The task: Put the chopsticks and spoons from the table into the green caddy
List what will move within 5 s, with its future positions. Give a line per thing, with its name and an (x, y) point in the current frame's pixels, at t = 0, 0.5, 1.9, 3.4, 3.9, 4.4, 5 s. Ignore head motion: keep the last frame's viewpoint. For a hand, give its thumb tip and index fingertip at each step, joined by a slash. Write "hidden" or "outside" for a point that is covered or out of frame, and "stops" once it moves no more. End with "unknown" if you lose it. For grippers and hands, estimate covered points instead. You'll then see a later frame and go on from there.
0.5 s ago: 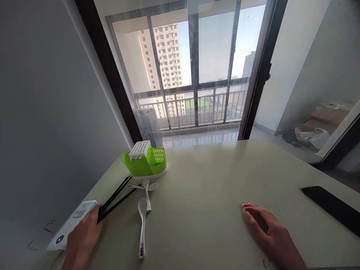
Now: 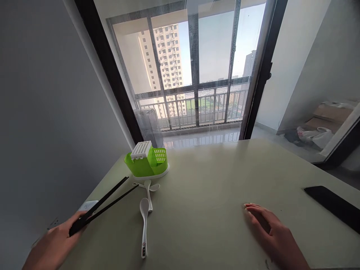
pair of black chopsticks: (100, 203) hidden (185, 204) stops
pair of black chopsticks: (101, 205) hidden (188, 204) (187, 207) stops
pair of black chopsticks: (107, 208) hidden (191, 204) (191, 207) stops
white spoon: (145, 224) (145, 224) (145, 224) (226, 211) (230, 223) (230, 224) (222, 217)
white spoon: (146, 187) (146, 187) (146, 187) (146, 187) (146, 187) (150, 188) (152, 191)
right hand: (252, 217)/(247, 210) (252, 217)/(246, 210) (252, 218)/(248, 212) (229, 216)/(219, 211) (232, 212)/(222, 212) (231, 213)/(221, 214) (212, 200)/(222, 213)

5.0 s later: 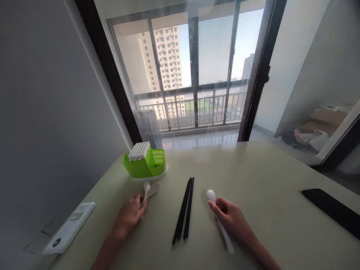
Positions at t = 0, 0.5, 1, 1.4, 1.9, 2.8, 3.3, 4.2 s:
pair of black chopsticks: (181, 211) (181, 211) (181, 211) (181, 211) (181, 211) (182, 209) (181, 209) (166, 205)
white spoon: (219, 220) (213, 205) (213, 208) (214, 208) (215, 209) (221, 212) stops
white spoon: (145, 197) (162, 193) (192, 187) (201, 191) (203, 194) (203, 200) stops
white spoon: (150, 193) (170, 192) (198, 191) (202, 193) (206, 195) (212, 208) stops
left hand: (145, 201)/(143, 204) (167, 195)/(165, 204) (194, 195)/(196, 196) (198, 201)/(200, 199) (208, 211)/(205, 206) (181, 200)/(180, 205) (184, 202)/(179, 204) (143, 167)/(137, 159)
right hand: (210, 202)/(220, 216) (209, 192)/(214, 201) (209, 195)/(214, 202) (209, 195)/(214, 202) (209, 193)/(214, 201) stops

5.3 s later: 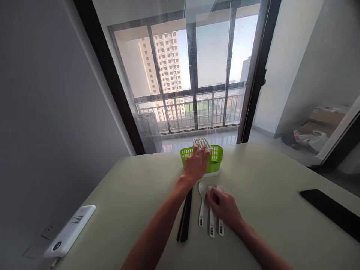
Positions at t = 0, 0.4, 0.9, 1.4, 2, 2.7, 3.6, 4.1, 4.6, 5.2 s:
pair of black chopsticks: (165, 207) (165, 207) (168, 202) (168, 202) (175, 177) (190, 174) (173, 154) (188, 142) (191, 145) (191, 147)
left hand: (208, 153)/(207, 147) (182, 166)/(182, 164) (174, 200)/(169, 200) (169, 199)/(169, 200) (178, 177)/(176, 175) (199, 179)/(195, 178) (174, 152)/(172, 153) (191, 140)/(188, 139) (194, 143)/(190, 144) (183, 171)/(181, 174)
right hand: (207, 195)/(214, 203) (207, 194)/(214, 202) (207, 194)/(214, 203) (207, 194)/(214, 203) (207, 193)/(214, 202) (206, 192)/(199, 196) (214, 185)/(206, 177) (214, 185)/(207, 180) stops

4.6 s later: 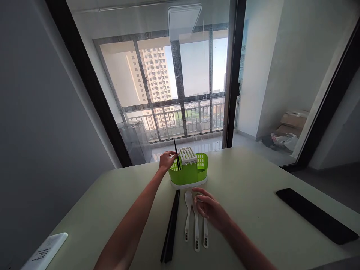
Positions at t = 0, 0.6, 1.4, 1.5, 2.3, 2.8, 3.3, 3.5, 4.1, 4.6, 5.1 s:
pair of black chopsticks: (170, 226) (170, 226) (149, 221) (146, 211) (148, 202) (145, 206) (150, 164) (160, 157) (167, 160) (158, 164) (158, 164)
left hand: (180, 154)/(177, 154) (170, 184)/(168, 187) (162, 208)/(162, 207) (158, 206)/(159, 206) (160, 195)/(161, 195) (166, 202)/(167, 201) (153, 198)/(163, 203) (158, 202)/(168, 208) (163, 205)/(167, 218) (166, 203)/(166, 215) (166, 204)/(166, 215)
right hand: (199, 196)/(193, 191) (199, 196)/(194, 193) (204, 195)/(200, 193) (204, 195)/(200, 193) (167, 196)/(166, 186) (154, 185)/(159, 189) (170, 138)/(175, 143) (172, 134)/(177, 139) (170, 144)/(172, 142) (178, 211)/(179, 215) (175, 222)/(176, 226)

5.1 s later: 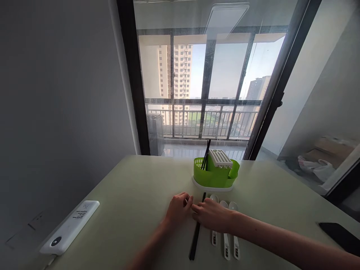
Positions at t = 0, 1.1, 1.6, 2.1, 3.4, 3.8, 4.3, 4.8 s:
pair of black chopsticks: (198, 225) (196, 203) (197, 186) (197, 188) (205, 156) (207, 154) stops
left hand: (192, 196)/(190, 207) (199, 204)/(201, 208) (194, 196)/(200, 202) (198, 202)/(203, 208) (185, 189)/(188, 192) (187, 190)/(189, 194) (189, 191)/(192, 197) (189, 191)/(193, 197)
right hand: (200, 217)/(200, 220) (205, 194)/(207, 197) (198, 170)/(202, 170) (195, 177)/(199, 182) (202, 146)/(204, 148) (204, 161)/(203, 162) unknown

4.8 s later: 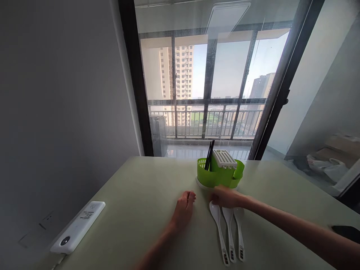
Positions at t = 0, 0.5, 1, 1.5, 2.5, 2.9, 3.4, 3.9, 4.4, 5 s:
white spoon: (219, 229) (208, 161) (212, 161) (208, 161) (202, 162) stops
white spoon: (229, 230) (229, 230) (229, 230) (229, 230) (229, 230) (219, 220) (212, 155) (213, 169) stops
right hand: (213, 202)/(212, 205) (218, 149)/(213, 148) (219, 160)/(214, 160) (218, 168)/(214, 170) (228, 207)/(226, 212) (216, 192)/(213, 196) (223, 150)/(220, 148) (220, 169)/(214, 171) (219, 171)/(211, 168) (236, 202)/(225, 203)

